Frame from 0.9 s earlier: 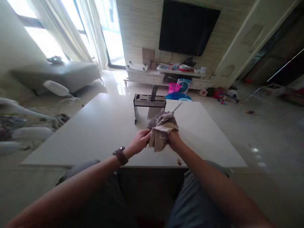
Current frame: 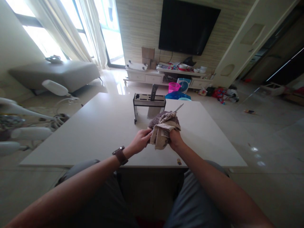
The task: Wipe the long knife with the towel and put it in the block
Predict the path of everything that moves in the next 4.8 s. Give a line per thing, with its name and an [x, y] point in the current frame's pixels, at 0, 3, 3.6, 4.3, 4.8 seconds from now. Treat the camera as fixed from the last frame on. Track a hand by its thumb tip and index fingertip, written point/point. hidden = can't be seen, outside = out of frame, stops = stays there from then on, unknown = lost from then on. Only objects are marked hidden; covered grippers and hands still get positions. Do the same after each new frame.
beige and brown towel: [164, 128] [165, 126] [167, 125] [180, 120] [188, 117]
left hand: [156, 132]/[152, 139] [154, 130]/[155, 130] [155, 131]/[157, 131] [157, 132]/[155, 139] [156, 134]/[156, 138]

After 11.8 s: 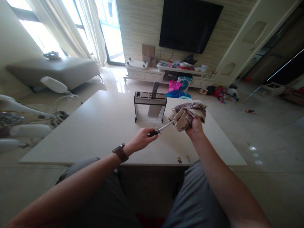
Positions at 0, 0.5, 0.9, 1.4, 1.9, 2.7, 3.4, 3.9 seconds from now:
beige and brown towel: [189, 115] [185, 116] [182, 118] [178, 119] [177, 120] hidden [176, 120] [164, 127]
left hand: [159, 135]/[158, 137] [157, 135]/[156, 137] [157, 135]/[156, 137] [157, 136]/[154, 136] [158, 135]/[155, 135] [155, 131]/[155, 133] [155, 131]/[153, 136] [154, 131]/[157, 129]

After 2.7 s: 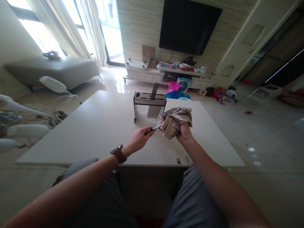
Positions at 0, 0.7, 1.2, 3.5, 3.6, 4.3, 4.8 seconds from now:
beige and brown towel: hidden [175, 121] [163, 128] [180, 119] [178, 120] [162, 130] [162, 130]

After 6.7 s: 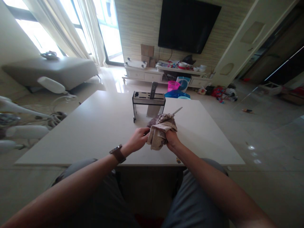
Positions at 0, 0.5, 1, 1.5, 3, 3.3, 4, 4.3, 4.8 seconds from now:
long steel honing rod with black handle: [163, 122] [163, 122] [163, 121] [163, 122] [164, 122] [164, 124] [162, 114] [164, 119] [164, 120]
beige and brown towel: [161, 130] [162, 130] [162, 130] [161, 130] [165, 126] [179, 118] [179, 117] [162, 127] [163, 128]
right hand: [158, 126]/[161, 123] [158, 127]/[161, 123] [158, 126]/[161, 123] [158, 127]/[161, 123] [162, 123]/[165, 120] [178, 114]/[178, 112] [178, 113]/[179, 112] [159, 125]/[163, 121] [160, 126]/[164, 121]

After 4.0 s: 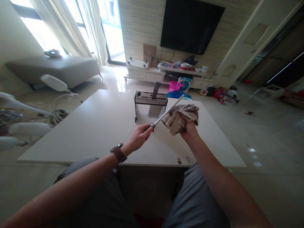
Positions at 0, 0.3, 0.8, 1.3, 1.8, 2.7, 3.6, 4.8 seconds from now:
long steel honing rod with black handle: [164, 115] [166, 120] [167, 120] [167, 120] [166, 121] [165, 122] [165, 122] [169, 125]
beige and brown towel: [181, 118] [165, 127] [165, 128] [165, 129] [165, 130] [164, 130] [164, 130] hidden
left hand: [154, 127]/[153, 134] [156, 132]/[153, 138] [155, 134]/[155, 138] [156, 134]/[155, 138] [156, 133]/[155, 138] [155, 134]/[155, 138] [156, 134]/[155, 139] [159, 134]/[156, 140]
right hand: [180, 114]/[181, 113] [161, 125]/[165, 121] stops

